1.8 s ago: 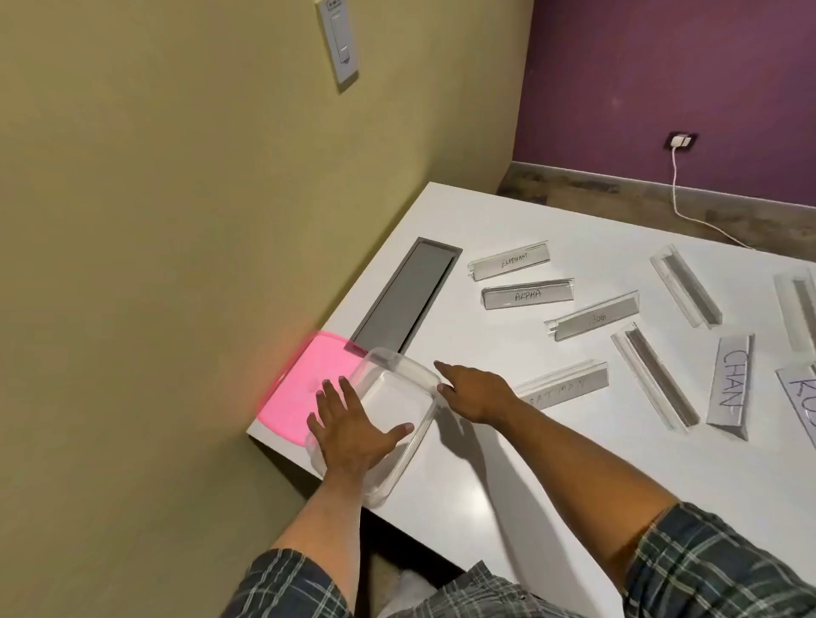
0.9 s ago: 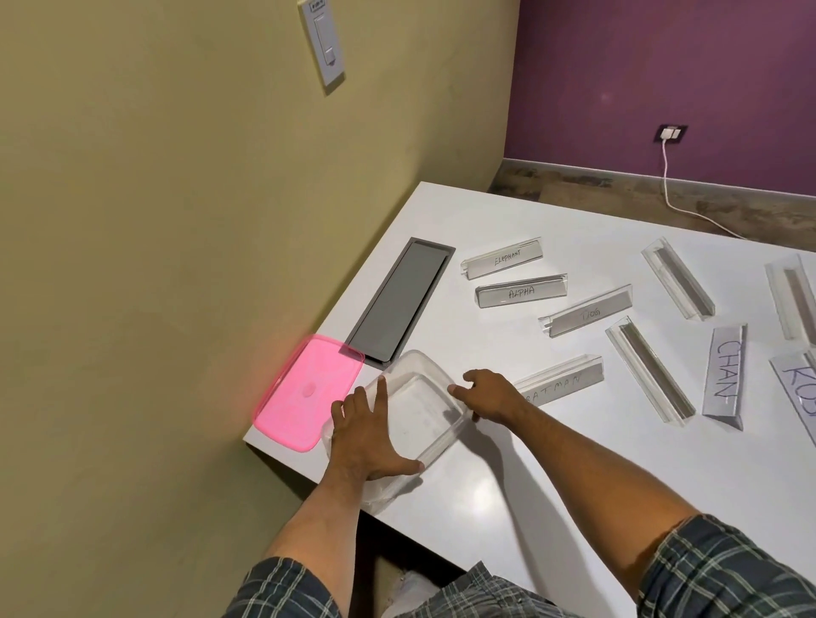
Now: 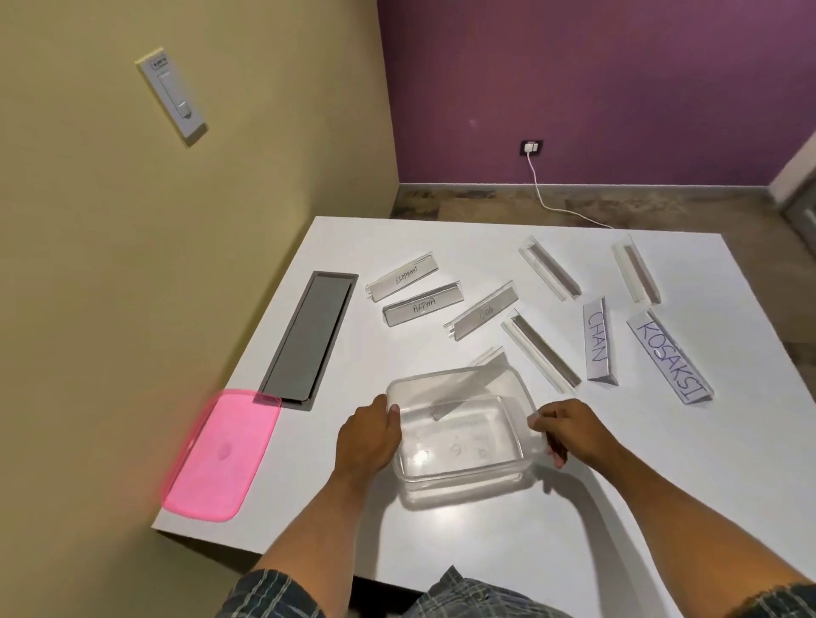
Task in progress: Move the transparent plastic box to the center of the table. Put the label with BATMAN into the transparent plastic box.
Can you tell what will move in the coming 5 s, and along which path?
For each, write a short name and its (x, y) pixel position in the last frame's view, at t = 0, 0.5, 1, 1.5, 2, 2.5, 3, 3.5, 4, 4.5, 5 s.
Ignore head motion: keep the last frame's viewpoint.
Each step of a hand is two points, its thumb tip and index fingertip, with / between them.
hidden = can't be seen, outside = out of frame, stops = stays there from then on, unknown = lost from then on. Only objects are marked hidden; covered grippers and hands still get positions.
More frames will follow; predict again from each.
transparent plastic box: (462, 431) (521, 470) (516, 482) (518, 484) (518, 484) (518, 484) (518, 484) (518, 484) (518, 484) (518, 484) (513, 472)
BATMAN label: (469, 382) (469, 382) (469, 382) (469, 382) (465, 378) (468, 378) (508, 381) (523, 442) (522, 459) (503, 458) (503, 455)
left hand: (391, 404)/(384, 413) (447, 446)/(446, 452) (443, 451)/(443, 457) (441, 398)/(433, 418) (434, 396)/(433, 412) (431, 395)/(432, 394) (458, 383)/(452, 372) (464, 442)/(466, 425) (458, 436)/(463, 442) (447, 441)/(455, 445) (447, 442)/(455, 446)
right hand: (536, 427)/(542, 441) (605, 477)/(621, 491) (594, 491)/(621, 508) (545, 377)/(546, 381) (507, 359)/(513, 336) (510, 374)/(505, 345) (559, 400)/(557, 369) (580, 468)/(582, 436) (567, 486)/(574, 457) (571, 459)/(556, 454) (589, 501)/(569, 479)

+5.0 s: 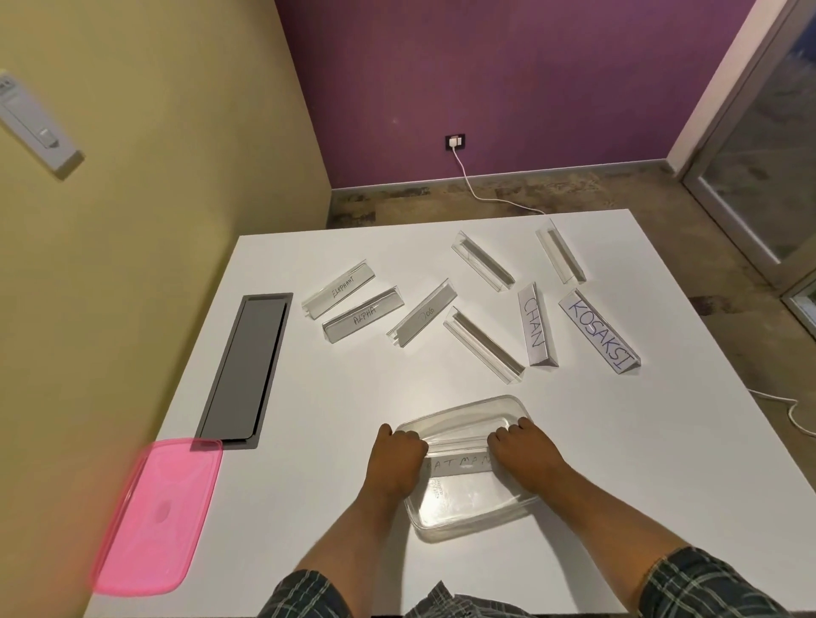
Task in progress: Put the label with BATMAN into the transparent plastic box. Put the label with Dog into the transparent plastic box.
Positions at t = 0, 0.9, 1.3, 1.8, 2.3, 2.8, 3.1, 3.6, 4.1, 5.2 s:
Dog label: (423, 312) (423, 312) (423, 312) (423, 312) (423, 312) (423, 313) (421, 319) (426, 330) (463, 401) (459, 491)
left hand: (401, 456)/(411, 458) (397, 453)/(399, 413) (427, 442)/(404, 411) (399, 352)/(385, 348) (402, 338)/(381, 325) (388, 334)/(392, 328) (378, 336)/(383, 330) (368, 339)/(379, 333) (390, 410)/(399, 410) (400, 478)/(409, 476)
right hand: (543, 487)/(523, 469) (506, 460)/(490, 403) (481, 457)/(480, 405) (458, 329)/(468, 304) (447, 309)/(464, 276) (452, 308)/(448, 276) (453, 311)/(446, 278) (472, 338)/(465, 296) (511, 420)/(511, 380) (511, 507)/(502, 463)

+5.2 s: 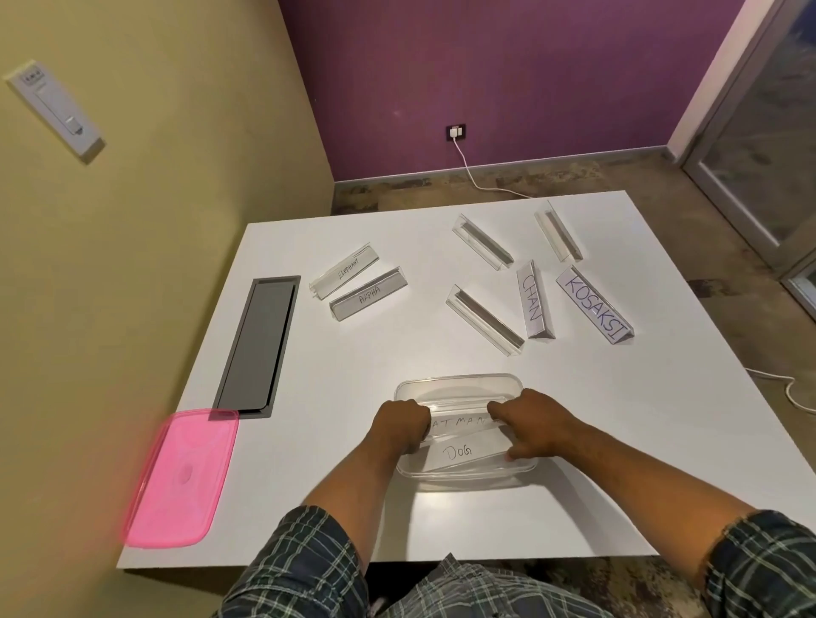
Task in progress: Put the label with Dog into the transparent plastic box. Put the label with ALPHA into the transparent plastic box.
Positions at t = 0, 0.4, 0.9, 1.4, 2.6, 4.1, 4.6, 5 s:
Dog label: (460, 449) (458, 453) (459, 455) (460, 461) stops
ALPHA label: (369, 293) (369, 293) (369, 293) (369, 293) (369, 293) (382, 317) (411, 321) (454, 342)
left hand: (405, 437)/(414, 436) (407, 433)/(413, 433) (411, 434)/(416, 435) (411, 440)/(413, 438) (352, 319)/(341, 314) (338, 321)/(335, 333) (361, 318)/(356, 327) (397, 347)/(393, 350)
right hand: (509, 460)/(500, 422) (521, 459)/(495, 427) (517, 452)/(493, 425) (517, 452)/(493, 432) (419, 305)/(424, 287) (417, 320)/(413, 288) (448, 329)/(450, 297) (499, 353)/(499, 319)

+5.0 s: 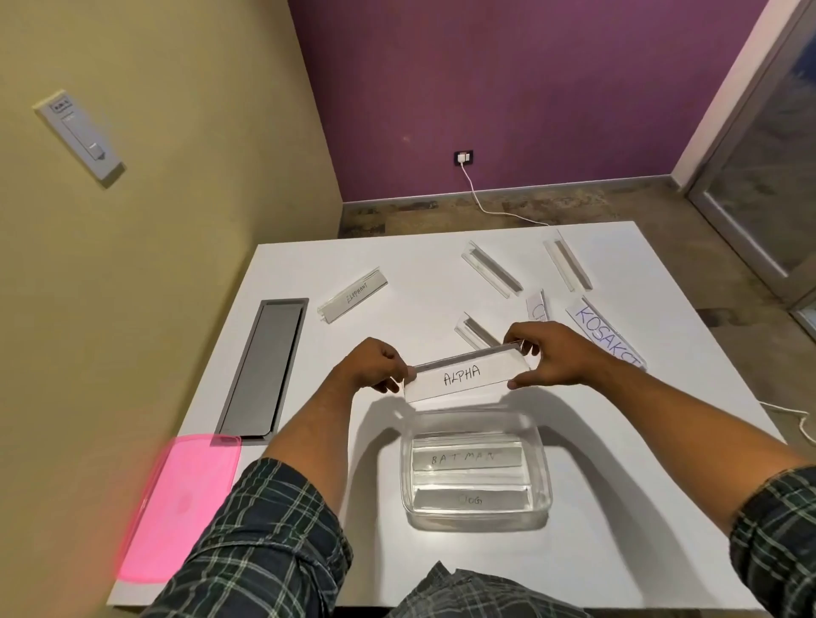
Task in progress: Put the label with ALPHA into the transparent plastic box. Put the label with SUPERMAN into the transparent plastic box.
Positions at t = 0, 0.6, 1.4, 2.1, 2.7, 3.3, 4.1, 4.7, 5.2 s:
ALPHA label: (464, 373) (471, 439) (463, 455) (469, 458) stops
SUPERMAN label: (478, 334) (478, 334) (478, 334) (478, 334) (478, 334) (478, 334) (487, 326) (473, 328) (464, 352)
left hand: (406, 379)/(402, 381) (416, 440)/(421, 435) (406, 430)/(415, 435) (443, 436)/(430, 437) (493, 384)/(487, 380) (509, 387)/(495, 378) (504, 368)/(482, 376) (472, 367)/(466, 372) (422, 377)/(427, 379)
right hand: (511, 388)/(511, 353) (518, 452)/(516, 416) (525, 445)/(503, 429) (499, 431)/(510, 431) (550, 386)/(547, 372) (530, 384)/(528, 380) (509, 366)/(515, 375) (484, 375)/(487, 369) (507, 362)/(522, 314)

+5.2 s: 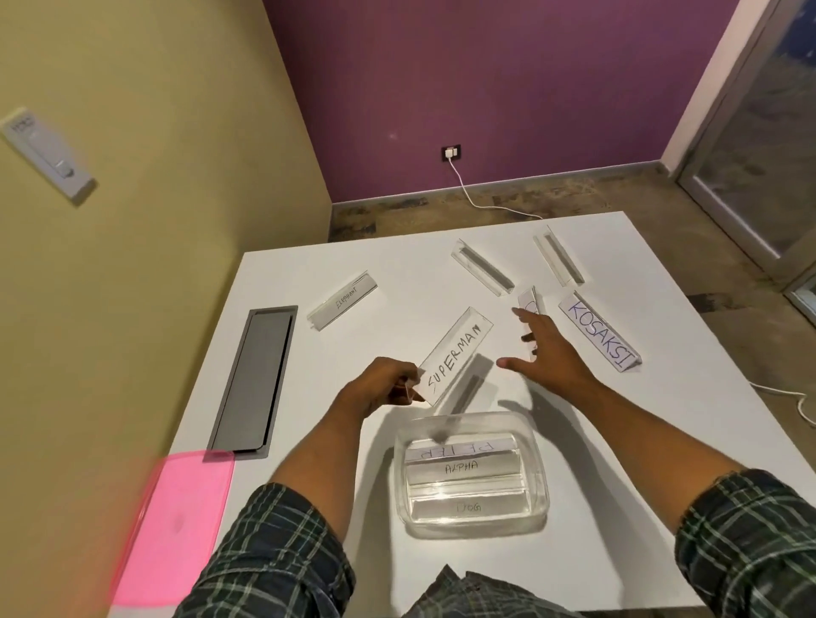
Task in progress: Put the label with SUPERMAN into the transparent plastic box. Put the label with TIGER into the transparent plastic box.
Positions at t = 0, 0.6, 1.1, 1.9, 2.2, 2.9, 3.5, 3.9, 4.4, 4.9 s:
SUPERMAN label: (454, 357) (470, 420) (473, 459) (470, 493) (467, 496) (469, 504) stops
left hand: (413, 383)/(419, 385) (412, 425)/(425, 435) (419, 459)/(429, 467) (413, 473)/(418, 468) (414, 470)/(418, 466) (415, 482)/(422, 469) (495, 379)/(507, 385) (528, 371)/(526, 362) (538, 371)/(546, 357) (536, 333)/(523, 351)
right hand: (500, 364)/(513, 315) (507, 440)/(492, 390) (515, 480)/(508, 436) (506, 492)/(501, 467) (502, 487)/(499, 477) (513, 495)/(505, 477) (546, 364)/(548, 371) (567, 366)/(573, 356) (557, 358)/(558, 357) (547, 360)/(552, 358)

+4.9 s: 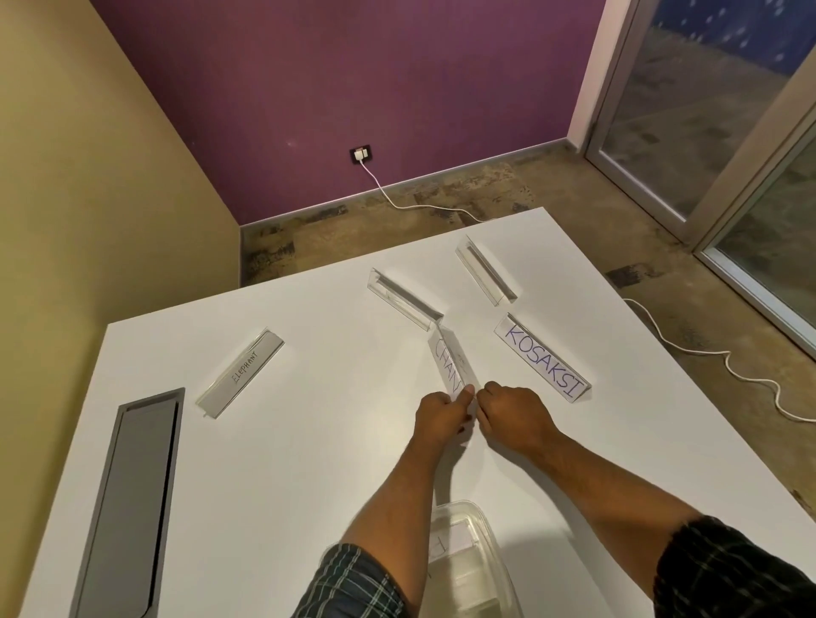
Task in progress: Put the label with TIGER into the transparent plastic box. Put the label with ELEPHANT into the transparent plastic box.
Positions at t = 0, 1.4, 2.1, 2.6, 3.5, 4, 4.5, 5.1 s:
TIGER / CHAN label: (453, 364) (410, 530) (416, 544) (416, 546) (414, 550) (422, 553) (422, 553) hidden
left hand: (472, 389)/(461, 413) (322, 596)/(337, 577) (335, 592)/(350, 584) (335, 588)/(348, 574) (342, 601)/(329, 610) (240, 477)/(247, 468) (210, 424)/(181, 406) (229, 420)/(182, 402)
right hand: (490, 418)/(495, 417) (460, 598)/(436, 535) (457, 593)/(434, 526) (472, 569)/(452, 531) (424, 566)/(441, 542) (310, 441)/(315, 424) (274, 394)/(287, 350) (268, 366)/(272, 330)

